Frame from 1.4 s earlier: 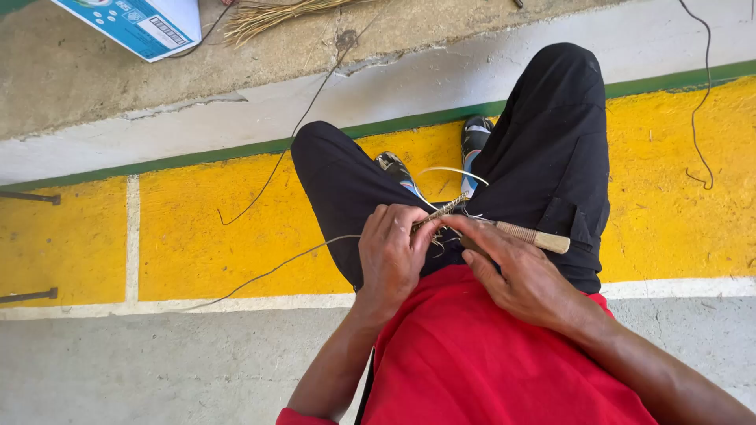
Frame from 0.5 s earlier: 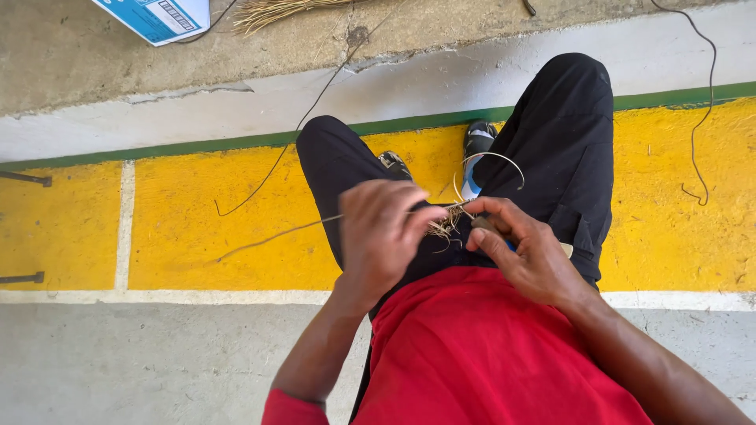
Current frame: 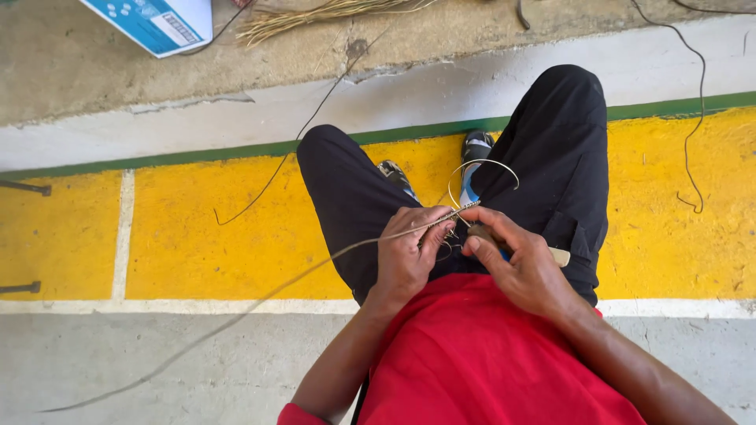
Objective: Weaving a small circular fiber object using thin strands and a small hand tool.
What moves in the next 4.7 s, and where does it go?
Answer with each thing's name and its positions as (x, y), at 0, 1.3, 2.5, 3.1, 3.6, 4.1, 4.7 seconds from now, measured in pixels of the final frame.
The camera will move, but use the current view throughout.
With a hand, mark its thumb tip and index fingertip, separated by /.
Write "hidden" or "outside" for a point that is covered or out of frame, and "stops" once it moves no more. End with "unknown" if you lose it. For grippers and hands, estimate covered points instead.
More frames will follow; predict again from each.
left hand: (451, 226)/(447, 208) (455, 235)/(452, 222) (454, 234)/(452, 211) (452, 235)/(455, 214) (457, 235)/(457, 210) (457, 242)/(461, 218) (458, 236)/(457, 214)
right hand: (471, 243)/(465, 215) (469, 247)/(463, 220) (467, 251)/(461, 219) (469, 255)/(462, 222) (475, 258)/(465, 221) (472, 259)/(469, 231) (474, 258)/(467, 224)

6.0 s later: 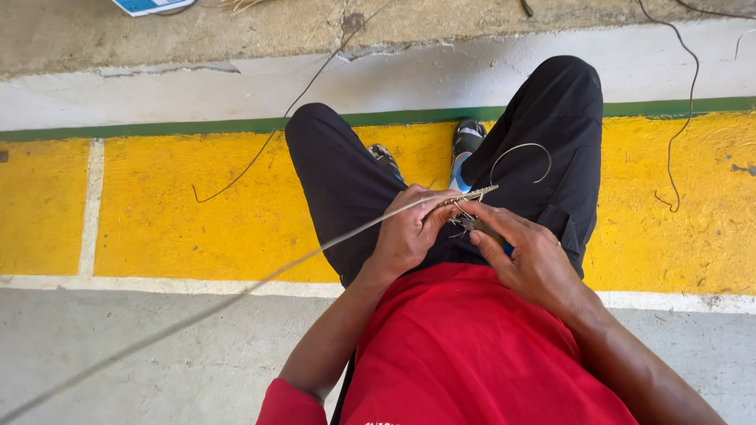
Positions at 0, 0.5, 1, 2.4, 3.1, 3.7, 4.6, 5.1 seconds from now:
round woven fiber disc with trailing strands: (462, 201) (463, 198) (467, 205) (470, 200) (472, 200) (473, 195) (477, 200) (448, 193)
blue-handled awl: (496, 238) (499, 233) (495, 239) (498, 238) (496, 239) (497, 239) (514, 239) (520, 278)
left hand: (455, 211)/(458, 192) (453, 214)/(455, 189) (458, 220)/(463, 200) (460, 211)/(463, 192) (460, 210)/(466, 191) (460, 206)/(465, 186) (465, 214)/(469, 190) (415, 189)/(424, 196)
right hand: (474, 239)/(465, 202) (469, 235)/(466, 201) (474, 244)/(469, 211) (480, 239)/(476, 202) (478, 239)/(471, 203) (479, 234)/(475, 199) (478, 237)/(477, 204) (517, 281)/(518, 260)

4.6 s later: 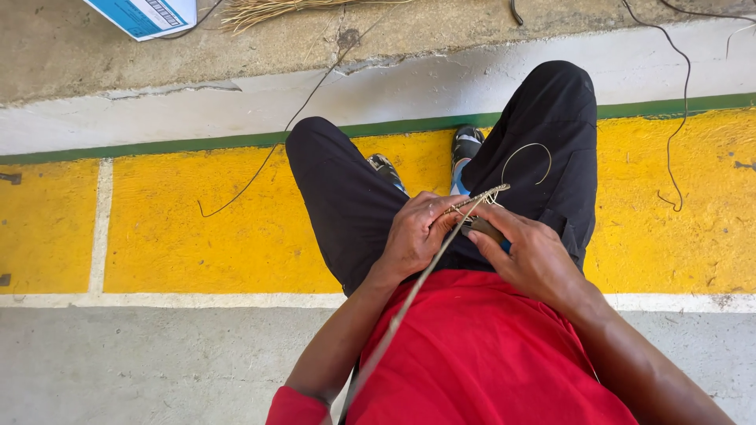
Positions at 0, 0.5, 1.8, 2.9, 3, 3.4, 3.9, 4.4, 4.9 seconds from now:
round woven fiber disc with trailing strands: (471, 202) (443, 197) (432, 255) (451, 245) (451, 242) (445, 230) (447, 231) (442, 238) (447, 254)
blue-handled awl: (496, 237) (514, 275) (520, 255) stops
left hand: (460, 216)/(463, 193) (410, 194)/(420, 201) (424, 276)/(419, 256) (444, 236)/(443, 228) (443, 222)/(451, 213) (435, 199)/(451, 190) (442, 200)/(454, 190) (440, 209)/(452, 198) (438, 243)/(436, 238)
right hand: (473, 239)/(471, 206) (516, 281)/(516, 261) (463, 278)/(461, 260) (469, 208)/(464, 222) (497, 192)/(488, 192) (473, 216)/(469, 207) (468, 204)/(472, 193) (456, 217)/(463, 210) (474, 247)/(465, 239)

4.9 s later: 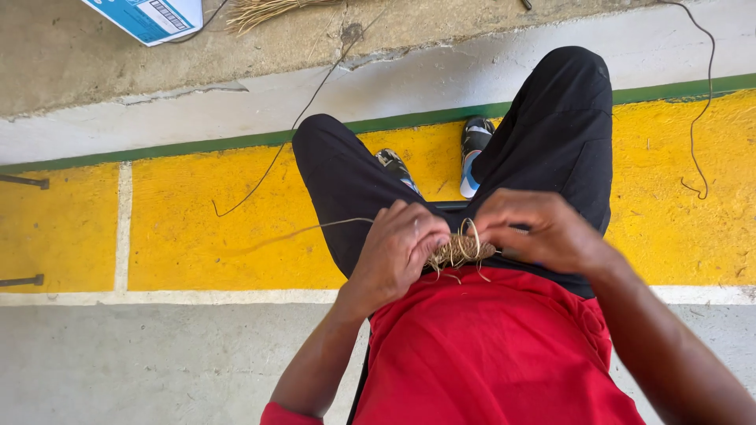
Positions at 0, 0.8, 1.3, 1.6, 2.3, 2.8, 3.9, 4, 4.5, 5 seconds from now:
round woven fiber disc with trailing strands: (457, 249) (467, 244) (473, 239) (461, 238) stops
left hand: (447, 238)/(445, 233) (456, 230)/(457, 227) (465, 228)/(465, 221) (454, 218)/(463, 209) (451, 213)/(463, 204) (456, 216)/(467, 205) (458, 216)/(460, 210) (459, 217)/(459, 210) (447, 213)/(462, 205) (453, 213)/(465, 202)
right hand: (485, 242)/(475, 234) (481, 219)/(469, 209) (443, 170)/(477, 186) (506, 219)/(495, 215) (485, 228)/(486, 214) (481, 225)/(474, 211) (458, 171)/(485, 183) (457, 176)/(478, 186) (491, 240)/(484, 228) (479, 217)/(482, 206)

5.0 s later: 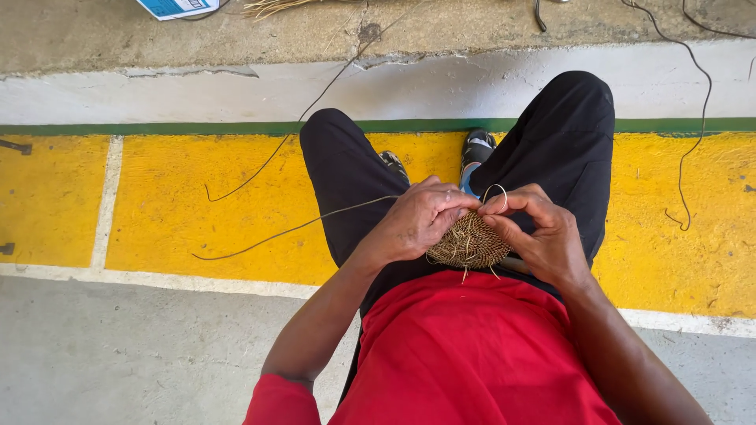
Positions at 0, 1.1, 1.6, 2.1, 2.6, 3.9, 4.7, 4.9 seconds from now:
round woven fiber disc with trailing strands: (468, 241) (465, 242) (477, 245) (475, 241) (477, 244) (468, 243) (481, 241) (483, 243)
left hand: (463, 213)/(476, 204) (463, 216)/(477, 205) (465, 227)/(487, 217) (465, 216)/(470, 209) (474, 221)/(475, 214) (470, 215)/(483, 207) (475, 217)/(474, 209) (480, 219)/(477, 216)
right hand: (488, 220)/(492, 209) (480, 225)/(485, 213) (485, 218)/(478, 208) (488, 206)/(477, 180) (481, 171)/(503, 187) (486, 226)/(488, 215) (511, 174)/(504, 164) (489, 180)/(503, 190)

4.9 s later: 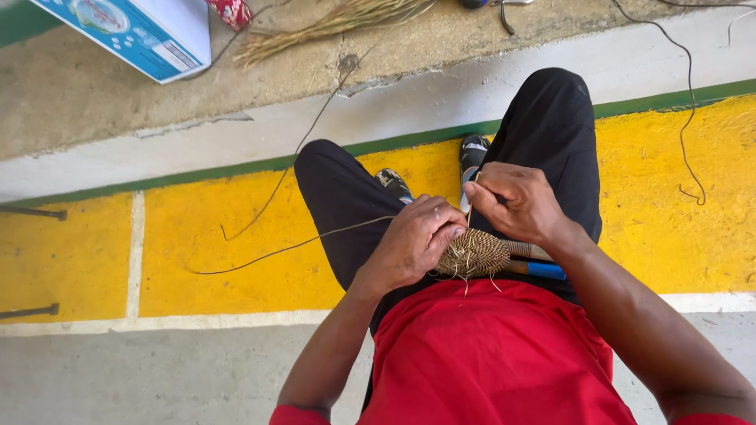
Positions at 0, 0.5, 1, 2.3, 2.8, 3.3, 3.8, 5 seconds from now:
round woven fiber disc with trailing strands: (470, 254) (469, 249) (466, 255) (463, 255) (463, 258) (440, 273) (435, 270) (448, 255)
left hand: (463, 231)/(460, 228) (458, 223)/(460, 217) (457, 229)/(467, 221) (458, 230)/(468, 220) (457, 234)/(468, 219) (431, 282)/(423, 271) (441, 284)/(420, 274) (442, 234)/(447, 226)
right hand: (467, 192)/(483, 200) (495, 203)/(487, 198) (477, 245)/(477, 233) (479, 234)/(482, 226) (475, 245)/(475, 231) (471, 291)/(466, 272) (469, 295)/(461, 277) (465, 228)/(456, 220)

